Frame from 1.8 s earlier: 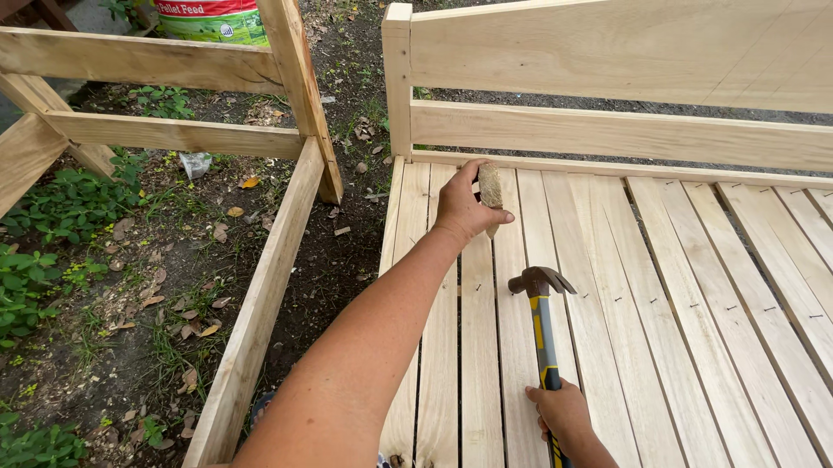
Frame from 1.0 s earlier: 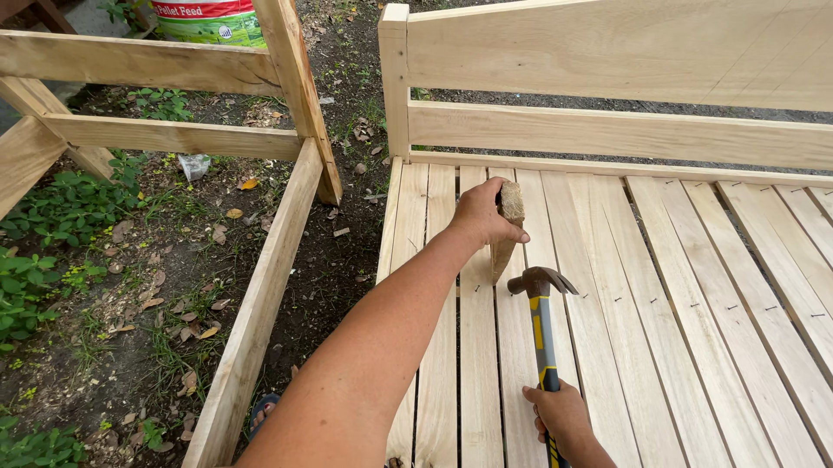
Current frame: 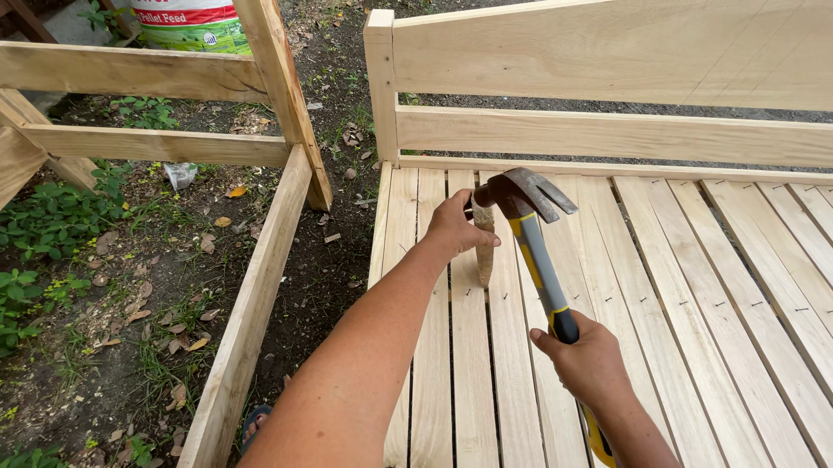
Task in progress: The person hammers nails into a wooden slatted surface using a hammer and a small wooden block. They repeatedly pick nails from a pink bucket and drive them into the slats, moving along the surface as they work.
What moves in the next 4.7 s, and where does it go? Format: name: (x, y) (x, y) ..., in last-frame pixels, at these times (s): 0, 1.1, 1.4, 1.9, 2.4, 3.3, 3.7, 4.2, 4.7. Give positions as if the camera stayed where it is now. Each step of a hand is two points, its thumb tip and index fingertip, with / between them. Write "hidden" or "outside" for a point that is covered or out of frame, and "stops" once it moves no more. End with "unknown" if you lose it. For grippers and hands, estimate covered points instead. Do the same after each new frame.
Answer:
claw hammer with yellow and grey handle: (549, 289) (536, 293) (549, 322) (513, 344) (551, 318) (536, 328) (507, 355) (515, 351) (571, 313)
tapered wooden block: (484, 241) (475, 239) (476, 236) (468, 227) (470, 237) (459, 236) (455, 233) (456, 233) (480, 232)
left hand: (497, 246)/(478, 202) (487, 247)/(472, 204) (485, 246)/(469, 203) (475, 239)/(457, 201) (474, 240)/(460, 200) (461, 239)/(447, 200) (459, 240)/(437, 196) (458, 237)/(440, 202) (495, 231)/(473, 195)
right hand: (533, 335)/(557, 355) (520, 338)/(537, 353) (528, 367)/(542, 383) (509, 390)/(522, 398) (520, 361)/(534, 374) (518, 374)/(532, 384) (500, 410)/(519, 411) (512, 402)/(526, 402) (536, 356)/(548, 370)

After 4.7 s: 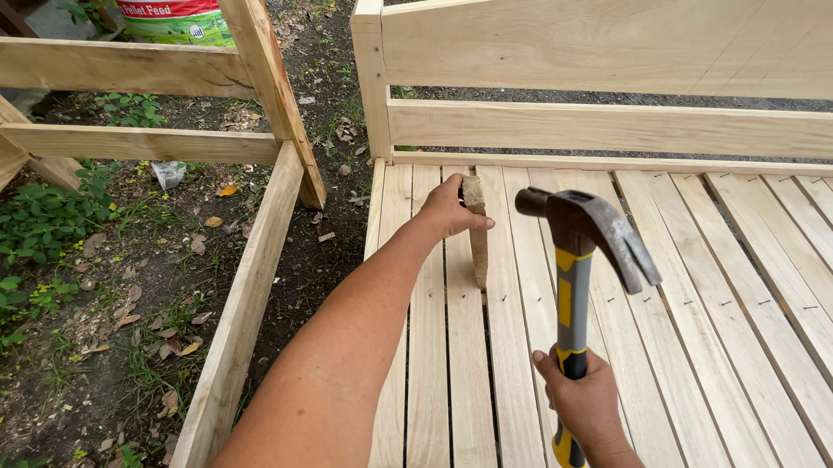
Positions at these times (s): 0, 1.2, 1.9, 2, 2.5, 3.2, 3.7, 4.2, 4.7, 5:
claw hammer with yellow and grey handle: (571, 312) (504, 346) (563, 348) (562, 347) (559, 349) (602, 270) (591, 268) (567, 274) (562, 268) (556, 302)
tapered wooden block: (478, 229) (468, 224) (518, 186) (513, 202) (524, 215) (517, 221) (513, 225) (507, 229) (503, 229) (488, 231)
left hand: (493, 228)/(470, 191) (482, 230)/(457, 190) (541, 196)/(510, 147) (536, 219)/(510, 163) (544, 236)/(522, 182) (537, 231)/(515, 177) (528, 236)/(507, 186) (517, 238)/(497, 191) (513, 239)/(495, 191) (492, 241)/(473, 200)
right hand: (536, 357)/(549, 371) (513, 387)/(523, 385) (535, 381)/(547, 390) (532, 384)/(544, 393) (529, 384)/(543, 392) (563, 310)/(577, 323) (564, 317)/(585, 336) (545, 327)/(564, 342) (549, 323)/(564, 333) (535, 348)/(552, 365)

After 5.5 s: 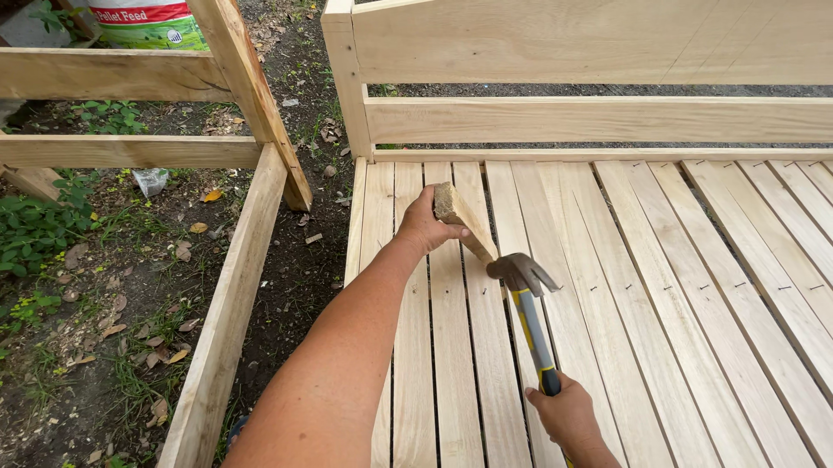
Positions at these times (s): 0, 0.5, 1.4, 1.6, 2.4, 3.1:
claw hammer with yellow and grey handle: (539, 343) (590, 283) (526, 348) (520, 344) (559, 343) (564, 346)
tapered wooden block: (466, 224) (467, 227) (462, 222) (457, 224) (481, 221) (524, 208)
left hand: (469, 236)/(446, 192) (469, 234)/(448, 190) (461, 232)/(439, 188) (456, 230)/(432, 188) (493, 232)/(470, 185) (547, 226)/(517, 177)
right hand: (527, 388)/(544, 398) (545, 330)/(558, 346) (527, 396)/(540, 394) (521, 394)/(537, 401) (543, 387)/(558, 398) (546, 391)/(555, 401)

